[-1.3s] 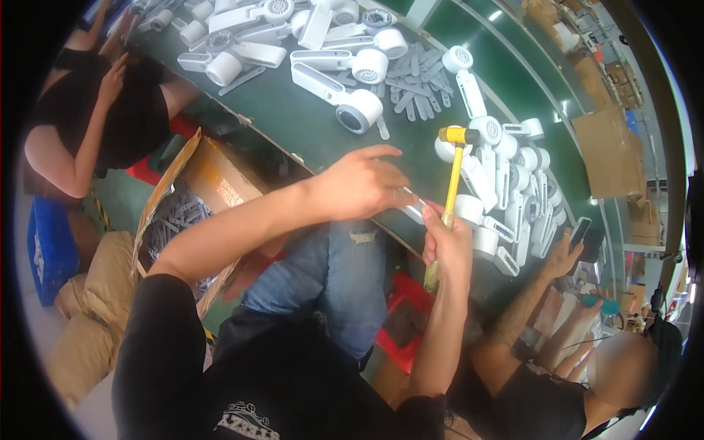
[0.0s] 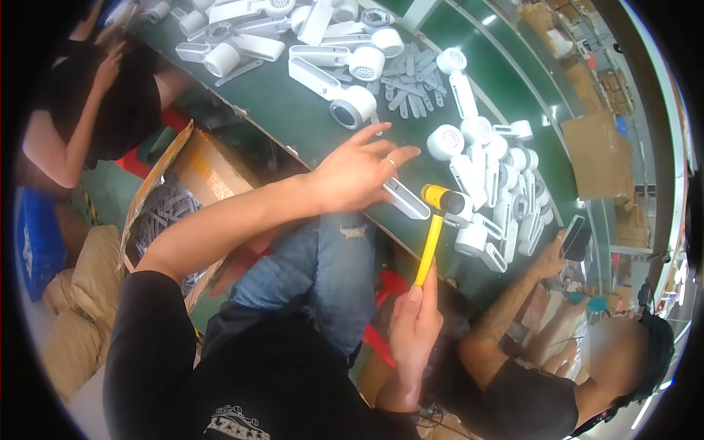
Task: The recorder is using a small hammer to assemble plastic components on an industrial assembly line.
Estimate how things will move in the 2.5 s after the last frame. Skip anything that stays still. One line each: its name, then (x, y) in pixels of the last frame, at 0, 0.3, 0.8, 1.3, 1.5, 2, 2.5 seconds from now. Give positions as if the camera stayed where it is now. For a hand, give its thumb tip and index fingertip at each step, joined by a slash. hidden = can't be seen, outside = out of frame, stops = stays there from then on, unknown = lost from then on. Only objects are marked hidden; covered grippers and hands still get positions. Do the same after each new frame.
yellow-handled small hammer: (433, 233) (463, 218) (460, 226) (451, 213) (455, 203) (443, 188) (443, 202)
white plastic handheld fan housing: (400, 196) (404, 212) (407, 186) (398, 179) (387, 160) outside hidden
left hand: (385, 195)/(415, 161) (385, 209)/(404, 196) (379, 209)/(375, 186) (400, 203)/(394, 173) (386, 188)/(374, 154) outside (312, 77)/(333, 52)
right hand: (410, 288)/(429, 261) (419, 246)/(445, 228) (423, 235)/(412, 237) (402, 240)/(419, 219) (416, 224)/(426, 211) (413, 217)/(418, 204) (413, 224)/(416, 210)

